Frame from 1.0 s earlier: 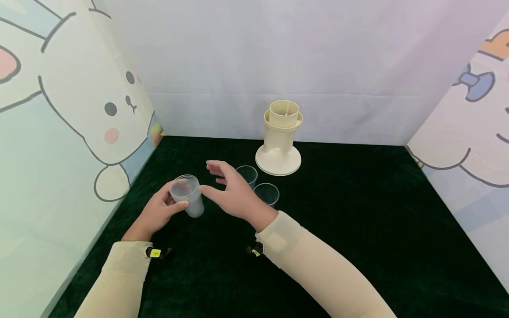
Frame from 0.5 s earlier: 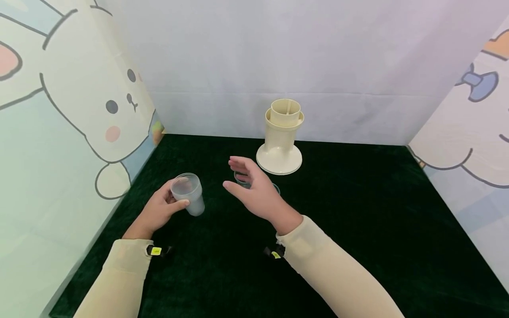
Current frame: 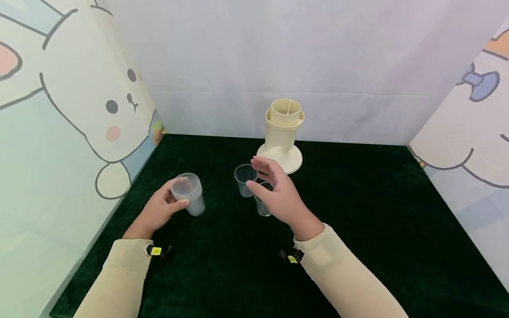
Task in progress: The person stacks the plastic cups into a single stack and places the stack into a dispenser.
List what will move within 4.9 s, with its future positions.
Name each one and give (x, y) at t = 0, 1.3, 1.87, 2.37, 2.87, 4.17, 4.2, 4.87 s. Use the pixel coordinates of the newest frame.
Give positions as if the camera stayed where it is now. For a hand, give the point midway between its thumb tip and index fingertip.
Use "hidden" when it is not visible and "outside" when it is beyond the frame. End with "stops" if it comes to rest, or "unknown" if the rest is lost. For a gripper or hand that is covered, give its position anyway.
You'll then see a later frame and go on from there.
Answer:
clear plastic cup: (263, 201) (263, 201) (263, 200) (263, 200) (262, 201) (263, 195) (263, 196) (251, 193)
right hand: (251, 169) (274, 185) (268, 190) (266, 192) (265, 192) (267, 186) (267, 185) (255, 181)

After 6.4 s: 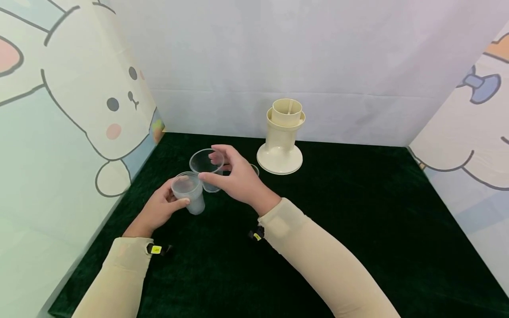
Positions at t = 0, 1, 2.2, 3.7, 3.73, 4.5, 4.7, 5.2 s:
clear plastic cup: (208, 168) (182, 161) (184, 175) (188, 187) (188, 187) hidden hidden hidden
right hand: (204, 159) (177, 152) (178, 166) (191, 180) (192, 179) (202, 177) (209, 175) (227, 172)

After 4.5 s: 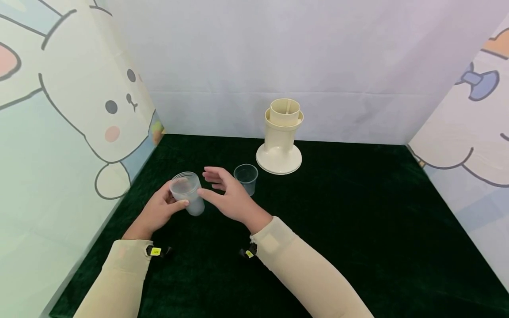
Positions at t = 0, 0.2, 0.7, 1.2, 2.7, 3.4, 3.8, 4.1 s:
right hand: (200, 179) (207, 176) (226, 172) (250, 164) (245, 172) (242, 170) (237, 166) unknown

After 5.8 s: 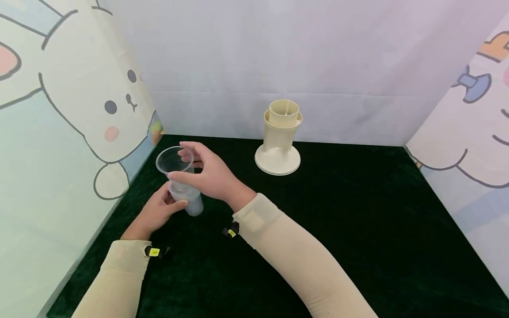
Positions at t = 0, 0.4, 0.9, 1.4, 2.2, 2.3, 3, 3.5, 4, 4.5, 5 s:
stack of clear plastic cups: (189, 198) (191, 201) (190, 200) (189, 198) (188, 194) (188, 194) (186, 193) (188, 191) (196, 187) (219, 182) (244, 165)
clear plastic cup: (177, 168) (169, 169) (179, 177) (185, 183) (185, 187) (185, 187) hidden hidden hidden hidden hidden
left hand: (183, 190) (182, 192) (182, 191) (183, 190) (182, 190) (182, 190) (174, 192) (178, 190) (185, 186) (210, 179) (236, 159)
right hand: (172, 156) (163, 160) (173, 167) (180, 176) (184, 179) (185, 179) (185, 187) (187, 185) (195, 181) (221, 175) (246, 155)

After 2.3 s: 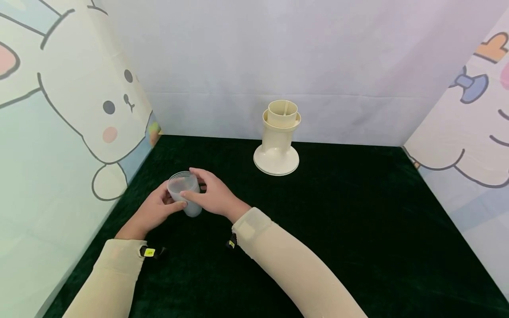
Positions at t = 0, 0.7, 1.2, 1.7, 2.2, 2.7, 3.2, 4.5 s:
stack of clear plastic cups: (186, 195) (184, 194) (186, 192) (194, 188) (218, 183) (243, 166) (260, 129) hidden
left hand: (181, 190) (172, 193) (176, 191) (184, 186) (209, 180) (235, 159) (253, 119) unknown
right hand: (184, 180) (183, 188) (185, 186) (194, 182) (220, 175) (245, 156) (264, 118) unknown

